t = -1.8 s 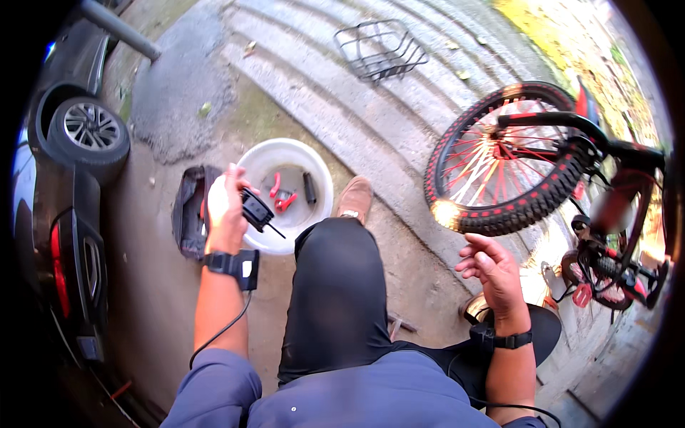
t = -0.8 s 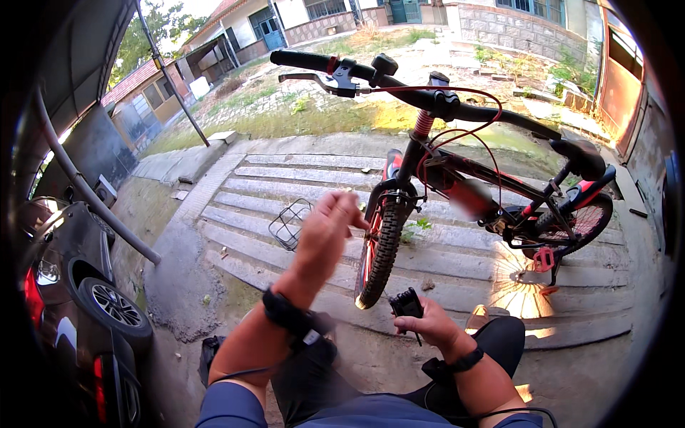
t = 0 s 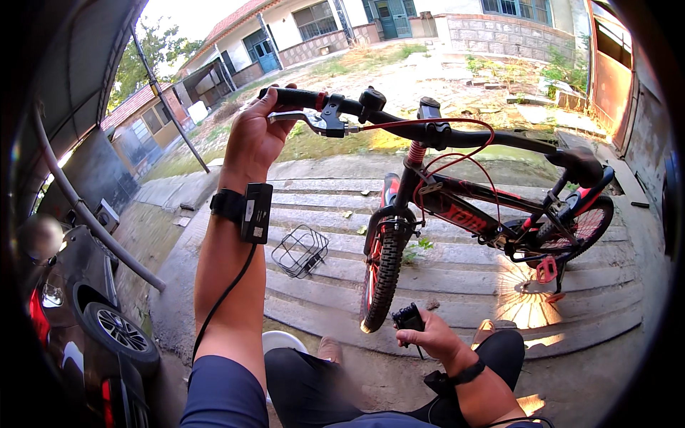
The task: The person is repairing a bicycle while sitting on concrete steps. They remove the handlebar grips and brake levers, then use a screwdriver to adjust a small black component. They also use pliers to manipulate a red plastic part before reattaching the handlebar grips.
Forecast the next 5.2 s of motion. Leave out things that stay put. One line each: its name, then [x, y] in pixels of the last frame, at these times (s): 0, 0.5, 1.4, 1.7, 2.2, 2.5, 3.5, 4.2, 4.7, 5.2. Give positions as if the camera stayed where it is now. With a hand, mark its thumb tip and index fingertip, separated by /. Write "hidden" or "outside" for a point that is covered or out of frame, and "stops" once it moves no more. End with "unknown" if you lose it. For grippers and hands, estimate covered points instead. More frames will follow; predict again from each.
black folding hex key multi-tool: [408, 320] [416, 317] [512, 141] [506, 152] [505, 154] stops
black handlebar grip with red collar: [293, 97] [294, 98] [296, 100] [295, 101] [295, 101] [296, 101] [290, 101] [287, 101] [284, 101] [277, 103]
left hand: [269, 89]/[279, 88] [267, 87]/[278, 91] [282, 95]/[290, 90] [281, 97]/[286, 93] [291, 88]/[295, 90] [288, 91]/[296, 88] [281, 99]/[292, 90] [286, 103]/[285, 83] [282, 91]/[285, 90] [270, 95]/[272, 87]
right hand: [397, 335]/[397, 326] [402, 331]/[403, 320] [496, 153]/[493, 129] [491, 169]/[500, 156] [491, 172]/[495, 150] [492, 174]/[498, 154] [493, 175]/[503, 160] stops

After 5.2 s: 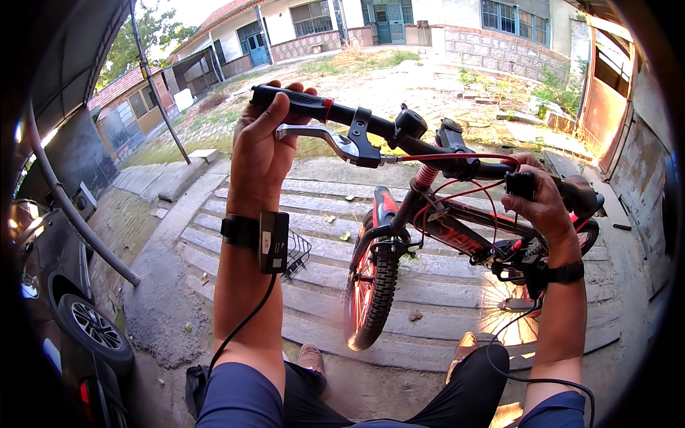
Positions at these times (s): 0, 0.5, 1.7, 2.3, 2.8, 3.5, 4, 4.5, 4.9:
black handlebar grip with red collar: [291, 103] [263, 89] [239, 88] stops
left hand: [280, 92]/[282, 83] [252, 73]/[258, 79] [220, 65]/[229, 74] [213, 62]/[226, 71] [205, 63]/[222, 73] [207, 58]/[218, 76] [222, 108]/[221, 63] [274, 95]/[269, 83] [267, 96]/[268, 85]

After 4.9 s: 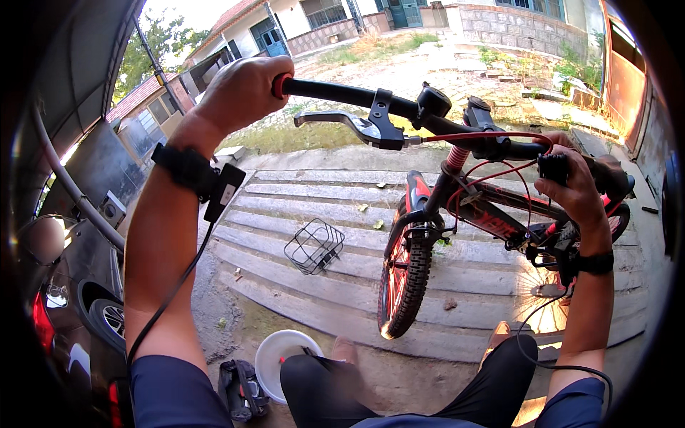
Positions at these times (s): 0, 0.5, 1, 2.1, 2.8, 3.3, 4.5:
black folding hex key multi-tool: [553, 168] [555, 168] [548, 162] [573, 223] [427, 346] [440, 349] [436, 348]
black handlebar grip with red collar: [257, 85] [251, 85] [154, 202] [356, 313] [398, 331] [406, 347] [241, 301]
left hand: [282, 90]/[281, 78] [276, 113]/[275, 97] [168, 196]/[155, 197] [347, 312]/[350, 282] [398, 340]/[395, 315] [394, 360]/[400, 340] [227, 311]/[231, 310]
right hand: [540, 189]/[549, 167] [540, 190]/[550, 165] [537, 179]/[540, 160] [588, 215]/[565, 204] [425, 354]/[406, 345] [436, 365]/[436, 355] [439, 354]/[433, 354]

